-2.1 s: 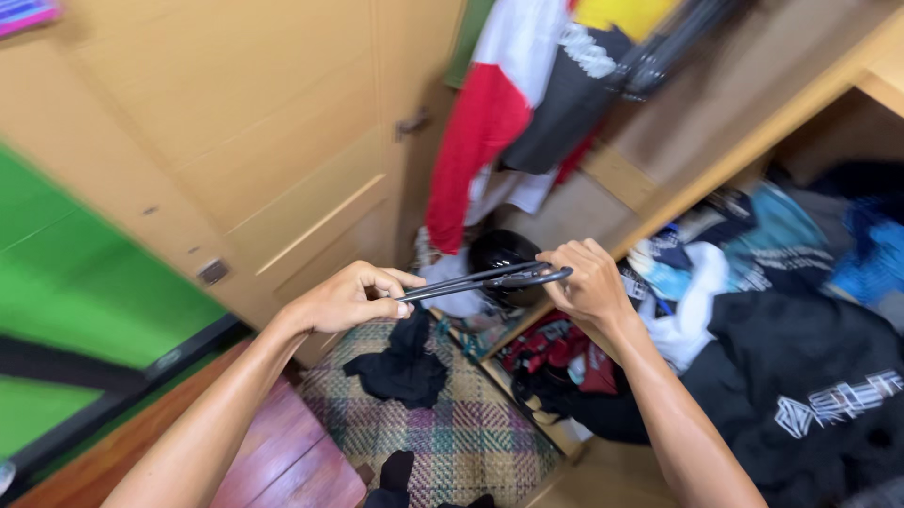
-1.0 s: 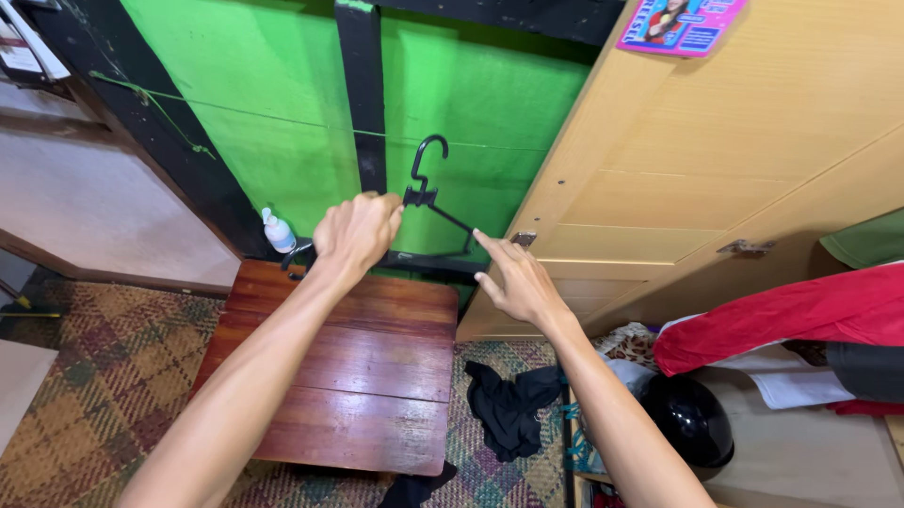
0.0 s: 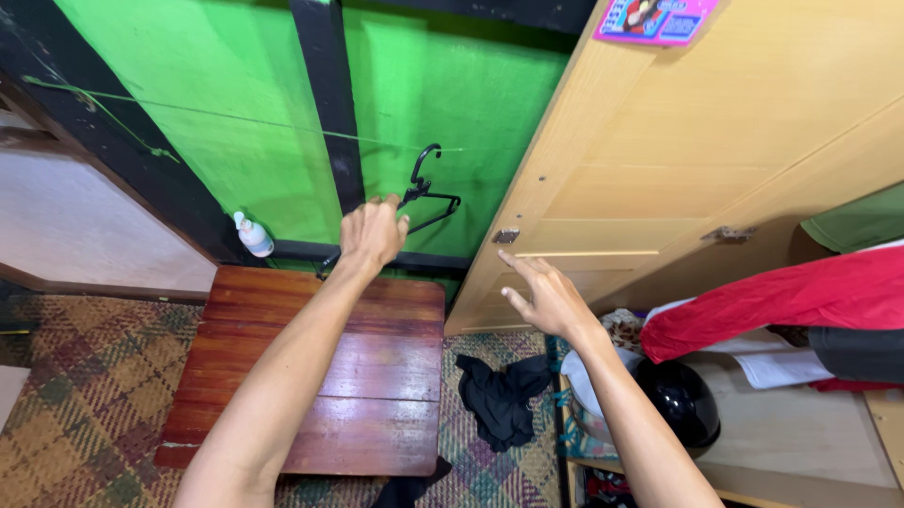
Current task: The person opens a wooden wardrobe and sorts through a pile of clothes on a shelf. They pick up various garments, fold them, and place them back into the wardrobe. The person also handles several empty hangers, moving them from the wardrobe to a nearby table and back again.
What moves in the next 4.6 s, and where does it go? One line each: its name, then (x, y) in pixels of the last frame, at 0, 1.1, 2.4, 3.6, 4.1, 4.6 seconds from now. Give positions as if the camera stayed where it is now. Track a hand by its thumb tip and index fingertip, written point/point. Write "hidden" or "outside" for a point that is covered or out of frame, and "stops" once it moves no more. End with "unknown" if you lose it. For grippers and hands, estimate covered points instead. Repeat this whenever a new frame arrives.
black plastic hanger: (414, 209) (469, 204) hidden hidden hidden hidden
left hand: (404, 219)/(392, 202) (680, 325)/(697, 295) outside outside outside (734, 502)/(754, 507)
right hand: (507, 294)/(504, 249) (736, 393)/(761, 350) outside outside outside outside

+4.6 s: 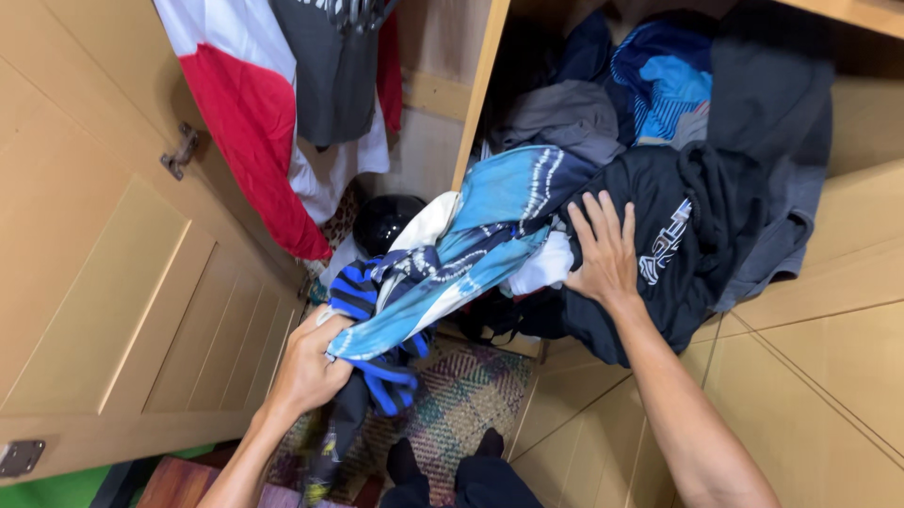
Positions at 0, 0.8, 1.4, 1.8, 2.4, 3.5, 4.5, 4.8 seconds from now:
bundle of blue and black clothes: (452, 268) (507, 245) (579, 218) (597, 209) (576, 221) (479, 274) (455, 296) (430, 318)
left hand: (347, 347)/(354, 332) (489, 246)/(488, 214) (605, 172)/(614, 142) (596, 195)/(603, 105) (567, 187)/(574, 147) (446, 304)/(440, 260) (372, 313)/(366, 265) (358, 299)/(347, 255)
right hand: (558, 267)/(572, 206) (542, 289)/(573, 217) (630, 241)/(718, 200) (646, 242)/(753, 211) (632, 230)/(704, 202) (512, 235)/(578, 173) (513, 250)/(539, 250) (455, 281)/(483, 276)

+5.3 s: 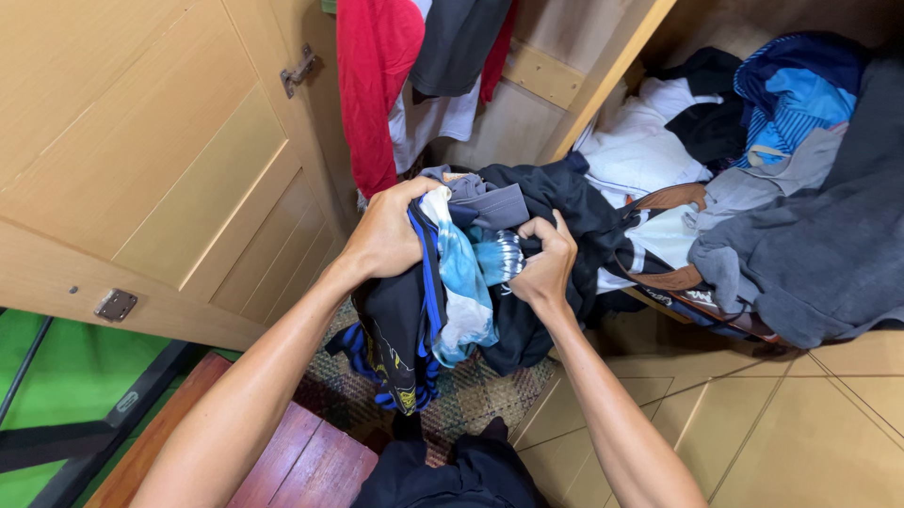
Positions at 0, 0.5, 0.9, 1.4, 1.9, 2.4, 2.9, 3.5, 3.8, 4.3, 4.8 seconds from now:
bundle of blue and black clothes: (466, 275) (446, 287) (425, 307) (404, 317) (402, 344) stops
black, white and brown cap: (661, 240) (661, 240) (661, 240) (661, 240) (661, 240) (661, 240) (661, 240) (661, 240) (661, 240) (640, 225) (631, 227)
left hand: (443, 229)/(445, 195) (411, 243)/(416, 209) (394, 268)/(396, 237) (370, 282)/(365, 257) (374, 288)/(371, 276) (386, 271)/(386, 259) (426, 240)/(429, 224) (575, 244)/(580, 231) (606, 252)/(612, 240) (594, 247)/(605, 213) (619, 235)/(647, 182)
right hand: (498, 239)/(525, 242) (450, 251)/(463, 233) (422, 260)/(434, 240) (413, 282)/(409, 262) (414, 285)/(407, 277) (431, 275)/(427, 265) (465, 250)/(460, 232) (605, 267)/(611, 252) (639, 278)/(672, 244) (660, 273)/(671, 252) (655, 264)/(660, 253)

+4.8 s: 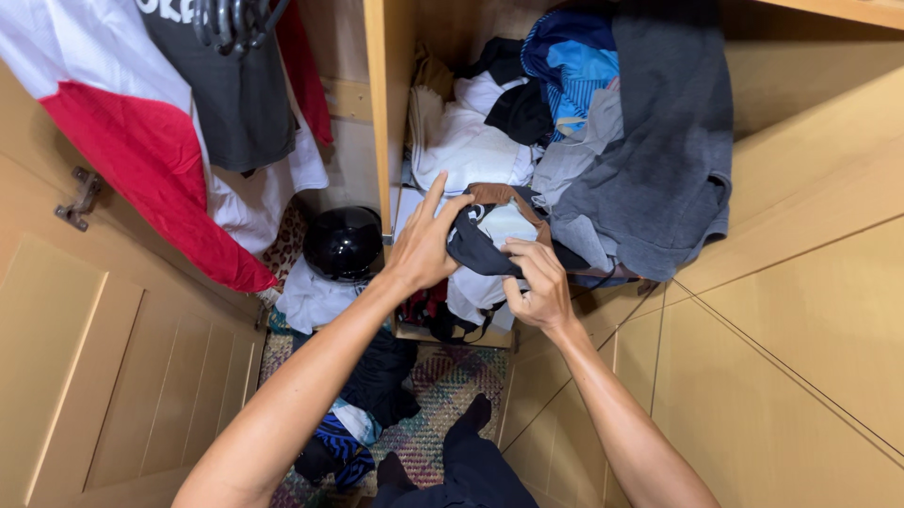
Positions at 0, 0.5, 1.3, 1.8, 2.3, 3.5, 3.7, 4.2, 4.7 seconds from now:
black, white and brown cap: (494, 230) (425, 249) (357, 326) (357, 352) (354, 391) stops
crumpled white clothes: (469, 152) (469, 152) (469, 152) (469, 152) (469, 152) (469, 152) (469, 152) (492, 136) (499, 144)
left hand: (468, 255)/(471, 196) (372, 247)/(367, 233) (291, 345)/(288, 328) (290, 377)/(281, 354) (287, 387)/(273, 363) (473, 268)/(474, 237) (513, 235)/(512, 195) (548, 197)/(534, 113) (499, 148)/(506, 115)
right hand: (512, 271)/(511, 259) (447, 265)/(449, 256) (346, 335)/(342, 325) (343, 358)/(342, 347) (338, 360)/(332, 343) (498, 269)/(500, 244) (558, 243)/(571, 217) (572, 236)/(615, 196) (573, 233)/(614, 193)

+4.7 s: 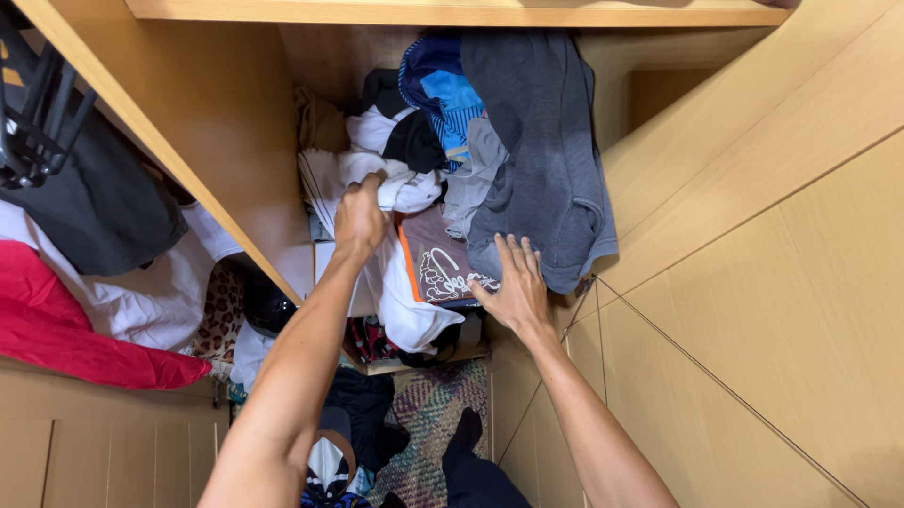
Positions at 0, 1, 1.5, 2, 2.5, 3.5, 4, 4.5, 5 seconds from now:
crumpled white clothes: (388, 198) (367, 263) (351, 315) (347, 349) (325, 378) (279, 456) (276, 476) (313, 475) (313, 475)
left hand: (378, 211)/(377, 177) (317, 334)/(311, 325) (239, 461)/(237, 442) (207, 504)/(198, 484) (181, 483)/(171, 453) outside outside outside/(139, 501) (245, 451)/(245, 408)
right hand: (473, 283)/(504, 234) (416, 298)/(427, 244) (385, 311)/(352, 250) (369, 312)/(360, 293) (312, 378)/(320, 353) (256, 487)/(250, 479) (252, 483)/(246, 467) (237, 480)/(227, 458) (300, 409)/(288, 379)

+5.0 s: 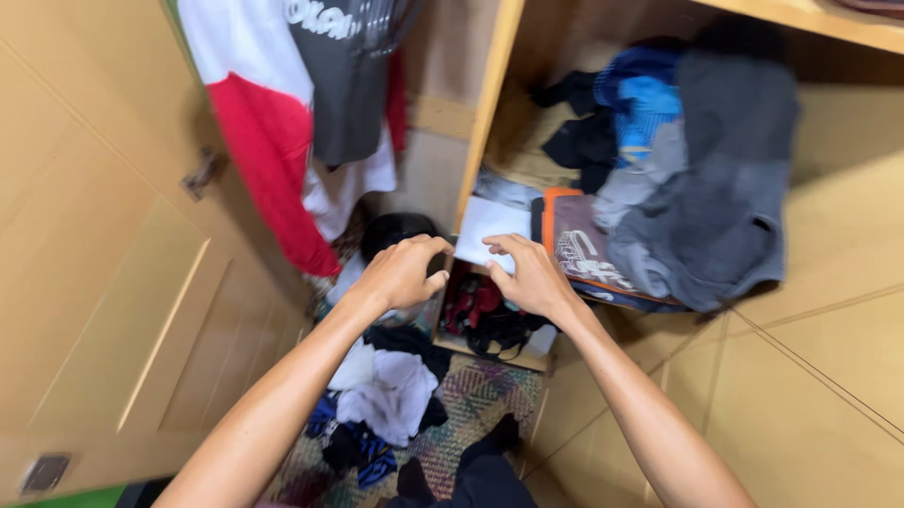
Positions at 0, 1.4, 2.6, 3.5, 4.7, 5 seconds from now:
stack of white and grey clothes with hanger: hidden outside outside outside (796, 52) (778, 78)
left hand: (444, 278)/(448, 250) outside outside (708, 26)/outside (618, 116)/outside (593, 139)/(587, 36)
right hand: (490, 263)/(486, 240) outside outside (882, 38)/outside (778, 116)/(794, 93) (736, 140)/(768, 129)

